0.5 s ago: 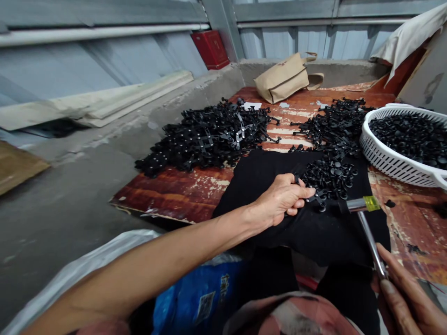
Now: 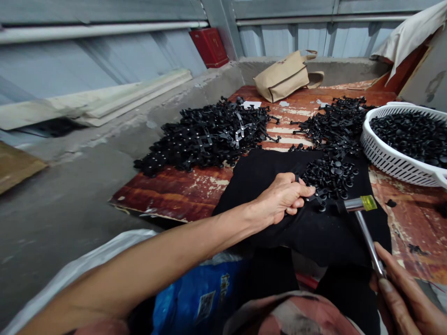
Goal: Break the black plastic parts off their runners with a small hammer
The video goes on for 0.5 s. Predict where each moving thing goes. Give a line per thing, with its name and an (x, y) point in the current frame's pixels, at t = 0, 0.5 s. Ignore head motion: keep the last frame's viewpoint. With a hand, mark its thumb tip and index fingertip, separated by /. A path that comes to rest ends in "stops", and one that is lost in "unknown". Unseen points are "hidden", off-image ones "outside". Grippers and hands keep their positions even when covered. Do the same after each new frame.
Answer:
small hammer with yellow and black tips: (371, 226) (373, 212)

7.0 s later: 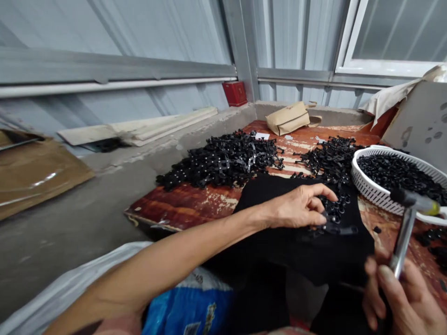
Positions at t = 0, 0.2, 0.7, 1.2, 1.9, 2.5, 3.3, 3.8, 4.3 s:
small hammer with yellow and black tips: (404, 236) (350, 225) (312, 250) (297, 229) (283, 209) (320, 233) (293, 222) (277, 216) (278, 217)
black plastic runner with parts: (332, 230) (318, 256) (272, 257) (262, 295) (264, 251) (250, 218) (249, 220) stops
left hand: (327, 224)/(337, 206) (312, 260)/(322, 232) (278, 243)/(275, 257) (279, 282)/(274, 291) (263, 254)/(261, 261) (258, 206)/(253, 214) (259, 206)/(254, 215) (259, 207)/(254, 214) (254, 208)/(255, 215)
right hand: (380, 264)/(377, 252) (331, 257)/(335, 251) (285, 281)/(291, 285) (284, 259)/(286, 261) (264, 246)/(273, 243) (300, 265)/(305, 262) unknown

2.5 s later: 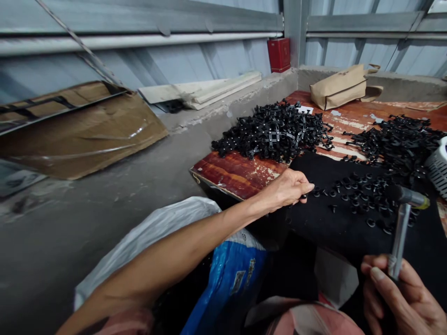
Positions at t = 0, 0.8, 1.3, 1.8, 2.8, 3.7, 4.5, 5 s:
small hammer with yellow and black tips: (400, 234) (361, 213) (340, 202) (339, 202) hidden (342, 202) (348, 200) (351, 198)

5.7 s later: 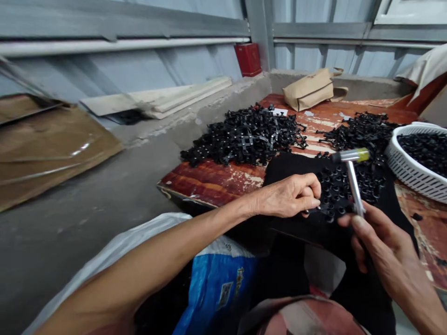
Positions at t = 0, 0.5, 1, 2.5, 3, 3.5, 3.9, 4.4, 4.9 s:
small hammer with yellow and black tips: (355, 188) (344, 186) (350, 189) hidden hidden (350, 211) (331, 193) (326, 195) (372, 202)
black plastic runner with parts: (312, 208) (318, 228) (323, 222) (294, 186) (294, 186) (294, 182) (294, 182) (293, 182) (296, 186)
left hand: (319, 204)/(316, 202) (314, 188)/(299, 194) (304, 199)/(294, 247) (301, 184)/(295, 183) (300, 184)/(294, 183) (299, 184)/(293, 181) (301, 186)/(294, 182) (300, 185)/(290, 182) (306, 184)/(296, 181)
right hand: (352, 222)/(347, 206) (339, 209)/(342, 205) (341, 200)/(345, 200) unknown

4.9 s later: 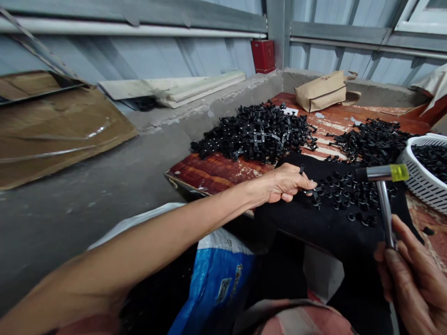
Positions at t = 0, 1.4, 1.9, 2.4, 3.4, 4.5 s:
small hammer with yellow and black tips: (386, 210) (364, 195) (413, 221) (413, 227) (378, 199) (403, 233)
black plastic runner with parts: (307, 187) (317, 220) (309, 187) (308, 187) (310, 181) (335, 213)
left hand: (317, 186)/(308, 182) (332, 213)/(322, 215) (318, 182)/(314, 184) (317, 182)/(312, 184) (315, 184)/(314, 184) (332, 207)/(324, 219)
right hand: (384, 254)/(391, 224) (350, 217)/(346, 220) (388, 250)/(382, 249) (387, 251)/(382, 255) (386, 255)/(385, 214) (405, 282)/(412, 251)

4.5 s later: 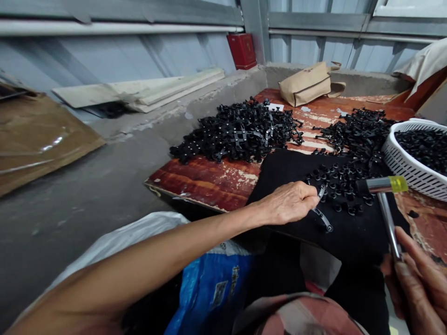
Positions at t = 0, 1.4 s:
small hammer with yellow and black tips: (388, 220) (383, 210)
right hand: (390, 267)/(397, 236) (383, 265)/(383, 228)

